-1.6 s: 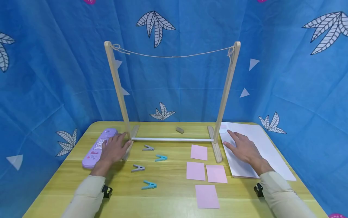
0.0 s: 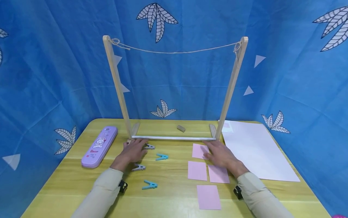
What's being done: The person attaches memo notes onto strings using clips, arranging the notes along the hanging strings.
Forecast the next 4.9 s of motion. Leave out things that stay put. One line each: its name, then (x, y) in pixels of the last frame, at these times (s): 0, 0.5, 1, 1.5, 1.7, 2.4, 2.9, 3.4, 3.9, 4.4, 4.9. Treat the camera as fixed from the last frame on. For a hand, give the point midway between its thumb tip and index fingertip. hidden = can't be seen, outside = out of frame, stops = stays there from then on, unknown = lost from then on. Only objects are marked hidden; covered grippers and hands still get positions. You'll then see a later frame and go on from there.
gray clothespin: (150, 147) (150, 147) (150, 146) (150, 146) (151, 145) (154, 133) (153, 127) (152, 116) (147, 106) (136, 87) (128, 69)
pink memo note: (200, 151) (200, 151) (200, 151) (200, 150) (201, 150) (199, 142) (196, 133) (192, 126) (190, 117) (186, 111) (180, 106)
left hand: (149, 144) (149, 145) (149, 145) (150, 144) (151, 143) (154, 133) (154, 124) (153, 113) (149, 102) (137, 84) (128, 66)
right hand: (204, 146) (203, 147) (204, 148) (204, 148) (204, 147) (204, 138) (202, 127) (200, 119) (198, 111) (193, 104) (186, 100)

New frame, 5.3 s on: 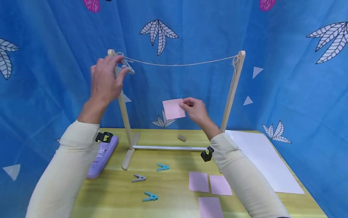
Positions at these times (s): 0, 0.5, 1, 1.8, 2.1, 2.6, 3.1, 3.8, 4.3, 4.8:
gray clothespin: (128, 67) (128, 58) (127, 53) (129, 52) (128, 54) (127, 53) (128, 54) (127, 55) (127, 57) (128, 59)
pink memo note: (174, 109) (164, 100) (152, 90) (139, 77) (138, 75) (136, 75) (137, 76) (136, 75) stops
left hand: (129, 63) (129, 52) (128, 46) (131, 45) (128, 47) (127, 46) (128, 46) (127, 48) (129, 51) (130, 52)
right hand: (182, 103) (171, 96) (161, 85) (149, 73) (148, 71) (147, 71) stops

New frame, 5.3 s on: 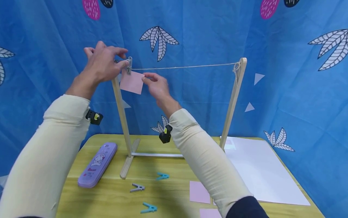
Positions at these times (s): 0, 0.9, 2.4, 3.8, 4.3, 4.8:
left hand: (130, 56) (126, 66) (135, 115) (149, 146) (155, 156) (159, 164)
right hand: (145, 77) (156, 91) (180, 120) (197, 159) (200, 170) (202, 180)

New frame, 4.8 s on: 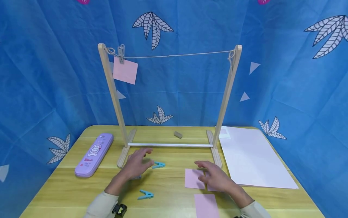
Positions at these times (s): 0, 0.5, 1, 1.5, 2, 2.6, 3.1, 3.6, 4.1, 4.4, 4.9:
blue clothespin: (159, 165) (159, 165) (159, 165) (158, 163) (157, 159) (158, 157) (157, 146) (155, 137) (149, 114) (142, 100) (132, 74)
pink memo note: (195, 179) (195, 179) (194, 178) (194, 173) (193, 166) (195, 155) (193, 148) (192, 137) (184, 125) (181, 118) (175, 106)
left hand: (155, 154) (158, 162) (158, 165) (157, 163) (158, 156) (159, 155) (155, 144) (154, 134) (148, 112) (141, 96) (131, 70)
right hand: (197, 169) (198, 172) (198, 174) (199, 169) (198, 163) (201, 154) (200, 145) (198, 137) (192, 125) (190, 116) (185, 102)

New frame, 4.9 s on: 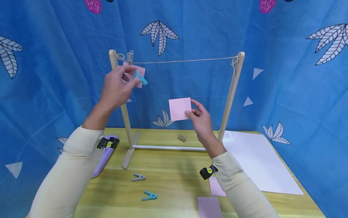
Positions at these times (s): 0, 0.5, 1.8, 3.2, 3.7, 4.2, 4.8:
blue clothespin: (140, 78) (136, 59) (147, 56) (152, 62) (153, 64) stops
pink memo note: (180, 109) (179, 103) (163, 83) (159, 77) stops
left hand: (139, 74) (134, 55) (147, 49) (153, 55) (155, 57) (155, 56) (145, 62)
right hand: (189, 106) (189, 99) (171, 84) (166, 79) (165, 80) (166, 82) (172, 94)

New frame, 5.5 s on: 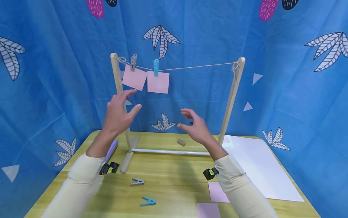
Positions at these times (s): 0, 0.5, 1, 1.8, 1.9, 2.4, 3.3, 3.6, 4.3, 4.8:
left hand: (140, 98) (142, 119) (143, 133) (147, 149) (147, 150) (146, 157) (139, 175) (140, 178) (139, 182) (138, 179)
right hand: (180, 117) (185, 127) (192, 139) (205, 158) (207, 160) (212, 172) (222, 181) (222, 182) (222, 182) (218, 180)

